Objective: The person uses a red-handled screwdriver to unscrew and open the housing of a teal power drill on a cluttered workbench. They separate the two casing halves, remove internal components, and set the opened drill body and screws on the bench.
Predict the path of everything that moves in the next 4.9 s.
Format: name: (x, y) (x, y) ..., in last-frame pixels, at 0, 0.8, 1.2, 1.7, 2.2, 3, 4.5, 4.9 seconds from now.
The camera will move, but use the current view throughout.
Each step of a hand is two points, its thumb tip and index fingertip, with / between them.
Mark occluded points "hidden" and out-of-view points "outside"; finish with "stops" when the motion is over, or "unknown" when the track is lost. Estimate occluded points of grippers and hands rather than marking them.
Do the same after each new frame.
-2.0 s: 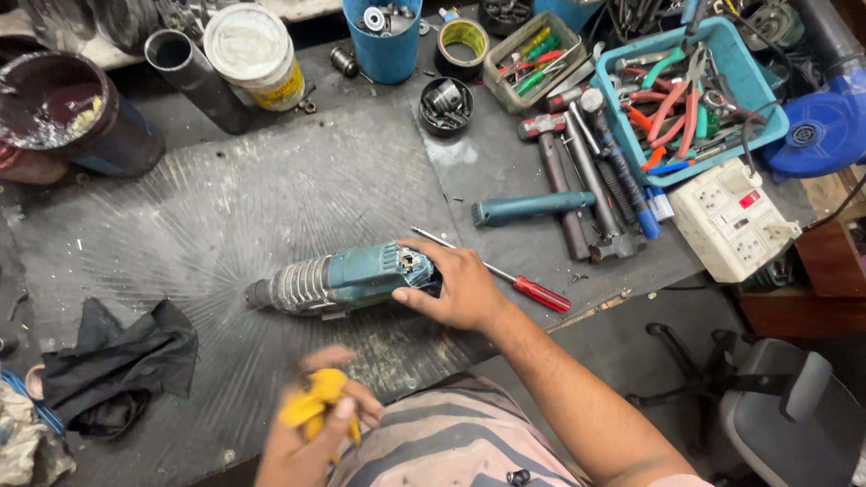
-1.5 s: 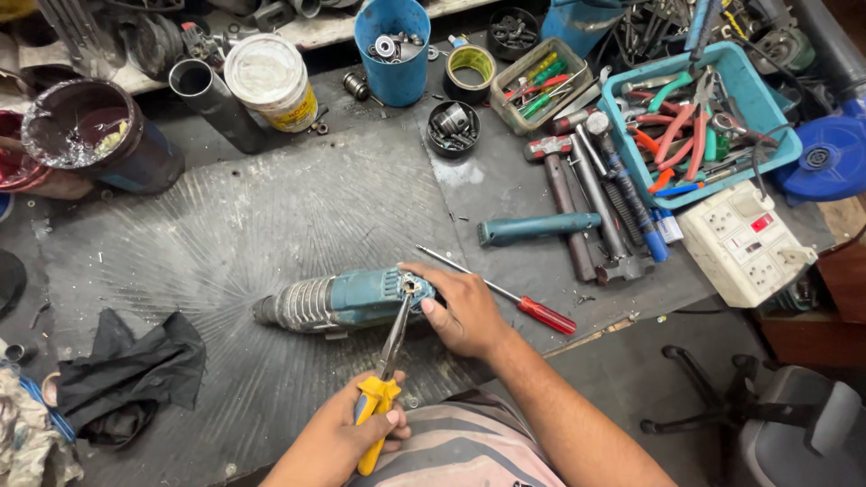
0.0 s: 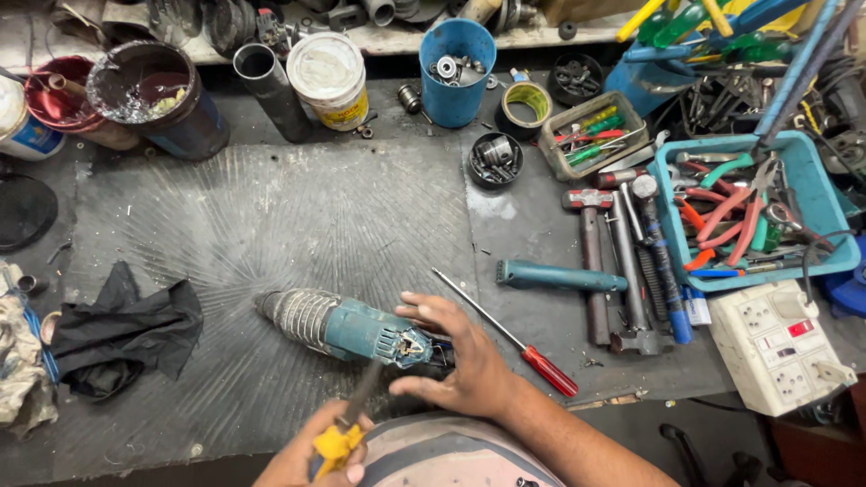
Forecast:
teal power drill: (352, 330) (346, 335) (342, 336) (349, 336) (344, 336) (347, 349) (391, 376) (416, 392)
yellow-handled needle-nose pliers: (341, 436) (345, 385) (360, 391) (362, 384) (362, 384) (336, 387) (305, 403) (351, 423)
short white wire: hidden hidden hidden (477, 278) (486, 240) (494, 247) stops
gray trigger switch with blue lead: hidden hidden hidden hidden hidden hidden (459, 325) (489, 324)
blue wire with white ring: hidden hidden hidden hidden hidden hidden (494, 291) (484, 272)
left hand: (361, 470)/(365, 423) (381, 383)/(348, 346) (400, 391)/(357, 361) (392, 381)/(357, 354) (395, 381)/(357, 354) (371, 393)/(334, 350) (357, 417)/(311, 359) (390, 433)/(343, 373)
right hand: (397, 404)/(414, 321) (430, 372)/(441, 370) (442, 367)/(450, 365) (500, 271)/(501, 270) (501, 244)/(505, 227) (442, 406)/(435, 357) (549, 292)/(498, 297) (483, 371)/(452, 342)

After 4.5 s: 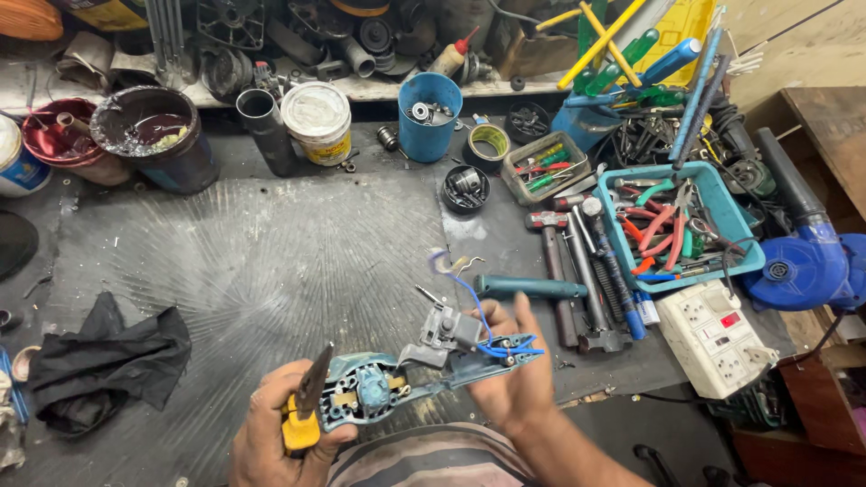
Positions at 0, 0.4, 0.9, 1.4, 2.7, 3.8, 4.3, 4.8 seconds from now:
teal power drill: (386, 383) (409, 398) (418, 422) (359, 354) (353, 355) (348, 357) (353, 353) (334, 334)
yellow-handled needle-nose pliers: (302, 417) (344, 440) (243, 383) (235, 389) stops
gray trigger switch with blue lead: (444, 334) (472, 329) (517, 412) (445, 403) (539, 314) (536, 258) stops
blue wire with white ring: (474, 300) (465, 280) (452, 432) hidden (470, 336) (472, 370) (507, 276) (497, 285)
left hand: (353, 428)/(304, 375) (383, 448)/(333, 393) (288, 386)/(247, 352) (422, 404)/(420, 370) (433, 394)/(438, 356) (430, 401)/(438, 361) (444, 395)/(446, 357) (399, 367)/(367, 325)
right hand: (522, 298)/(478, 305) (471, 368)/(439, 348) (551, 400)/(462, 394) (439, 436)/(414, 353) (518, 304)/(522, 300) (460, 343)/(464, 323) (525, 246)/(528, 238) (476, 354)/(465, 341)

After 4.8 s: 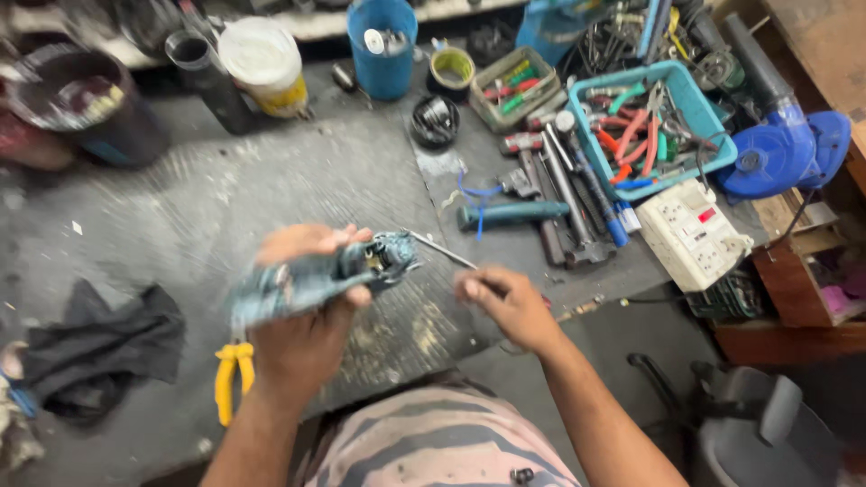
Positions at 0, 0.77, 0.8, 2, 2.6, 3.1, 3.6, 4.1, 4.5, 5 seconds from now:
teal power drill: (322, 277) (373, 395) (377, 396) (356, 271) (353, 271) stops
red-handled screwdriver: (474, 268) (474, 268) (474, 268) (517, 276) (547, 295) (546, 295) (547, 299) (549, 283) (545, 275) (547, 257)
left hand: (392, 300)/(353, 264) (388, 417)/(376, 327) (390, 417)/(381, 332) (403, 298)/(377, 238) (408, 288)/(379, 239) (408, 285)/(381, 238) (410, 282)/(383, 238) stops
right hand: (468, 287)/(456, 277) (407, 471)/(383, 350) (414, 470)/(391, 352) (528, 294)/(539, 279) (570, 316)/(555, 280) (574, 315)/(554, 279) (573, 324)/(551, 281) (593, 318)/(551, 285) (598, 296)/(548, 262) (659, 232)/(648, 243)

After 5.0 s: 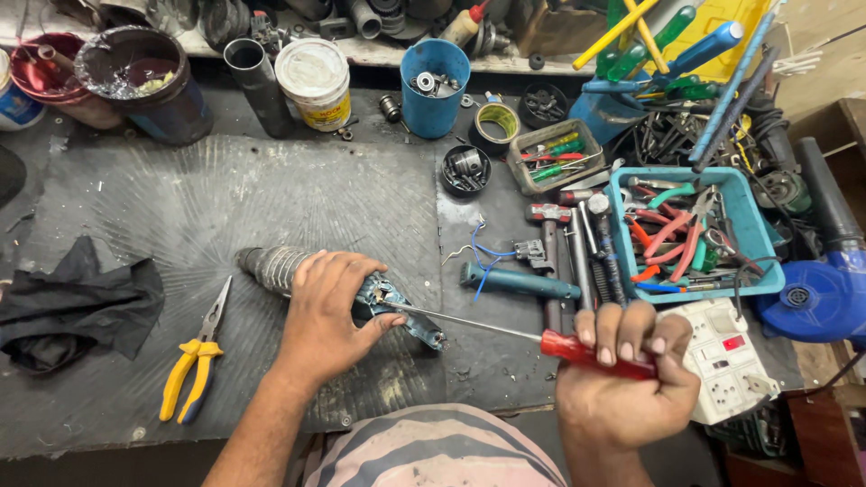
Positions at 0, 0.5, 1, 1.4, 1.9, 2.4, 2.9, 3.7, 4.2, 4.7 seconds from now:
teal power drill: (338, 291) (344, 304) (347, 312) (343, 314) (343, 313) (344, 314) (345, 309) (336, 302) stops
red-handled screwdriver: (543, 340) (549, 364) (559, 366) (555, 368) (555, 355) (561, 352) (568, 354) (571, 334) (568, 334) (564, 338)
left hand: (401, 324)/(378, 267) (383, 349)/(388, 297) (401, 341)/(393, 295) (395, 341)/(386, 301) (393, 341)/(382, 300) (398, 343)/(387, 302) (407, 345)/(408, 292) (455, 334)/(434, 319) (450, 332)/(430, 315) (446, 329)/(426, 312)
right hand: (668, 353)/(652, 361) (696, 389)/(643, 392) (702, 395)/(665, 383) (690, 394)/(645, 416) (696, 375)/(665, 372) (638, 338)/(599, 352) (609, 383)/(595, 336) (699, 380)/(668, 335) (518, 332)/(528, 322) (507, 333)/(521, 313)

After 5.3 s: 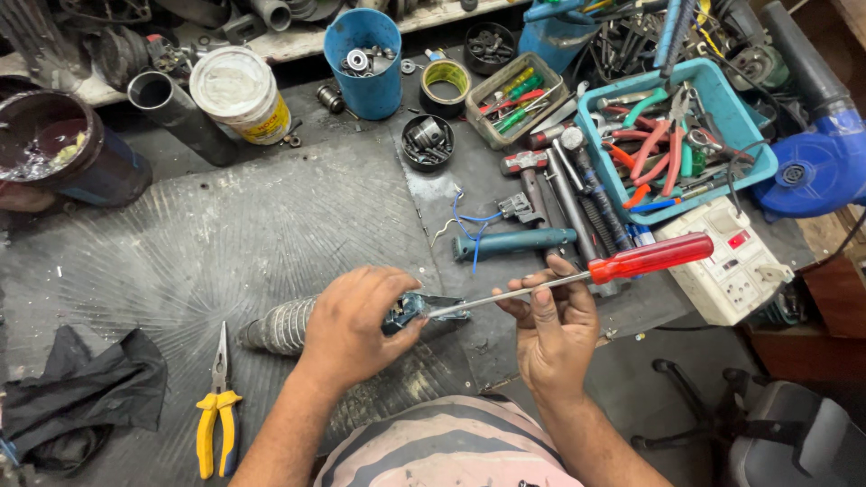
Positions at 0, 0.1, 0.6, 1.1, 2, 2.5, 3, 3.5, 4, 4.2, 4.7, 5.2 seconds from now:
red-handled screwdriver: (589, 273) (588, 272) (570, 263) (572, 271) (613, 268) (464, 291) (415, 323) (428, 208) (436, 208) (496, 179) (586, 264) (573, 271)
left hand: (418, 323)/(413, 286) (418, 320)/(412, 294) (415, 314)/(402, 300) (416, 313)/(403, 298) (406, 289)/(406, 279) (398, 292)/(407, 270) (406, 303)/(412, 278) (402, 297)/(397, 244) (398, 300)/(405, 264) (389, 301)/(397, 277) (415, 319)/(409, 302) (412, 313)/(405, 305)
right hand: (540, 292)/(552, 259) (538, 291)/(550, 259) (523, 283)/(535, 251) (520, 287)/(536, 257) (556, 279)/(573, 251) (467, 302)/(460, 282) (425, 307)/(403, 289) (443, 223)/(438, 213) (443, 218)/(441, 210) (490, 198)/(475, 198) (556, 279)/(558, 265) (542, 283)/(545, 271)

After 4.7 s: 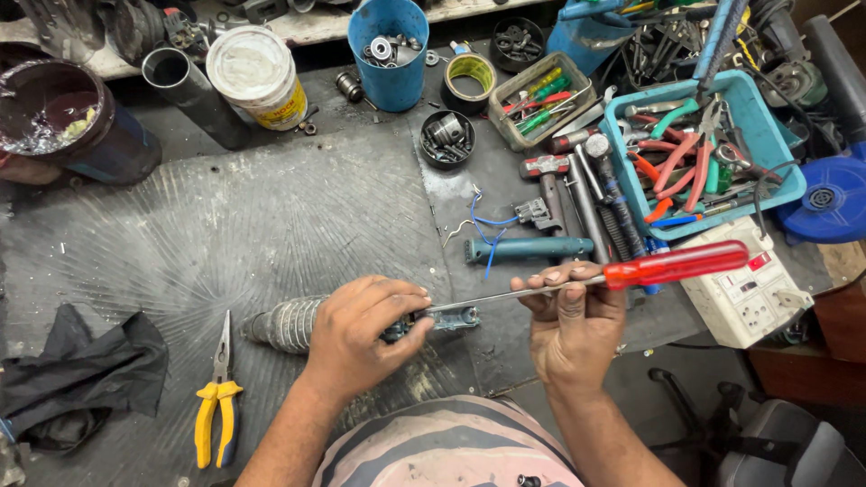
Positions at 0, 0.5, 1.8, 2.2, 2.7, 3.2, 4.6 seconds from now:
red-handled screwdriver: (604, 277) (588, 284) (591, 305) (591, 315) (588, 289) (589, 285) (623, 280)
left hand: (423, 320)/(418, 304) (420, 314)/(414, 305) (416, 326)/(418, 276) (421, 322)/(427, 277) (436, 307)/(423, 299) (440, 316)/(434, 286) (407, 311)/(403, 299)
right hand: (571, 291)/(574, 276) (555, 293)/(559, 280) (726, 296)/(706, 302) (766, 299)/(701, 339) (540, 291)/(555, 280) (539, 294)/(551, 278) (576, 291)/(592, 248)

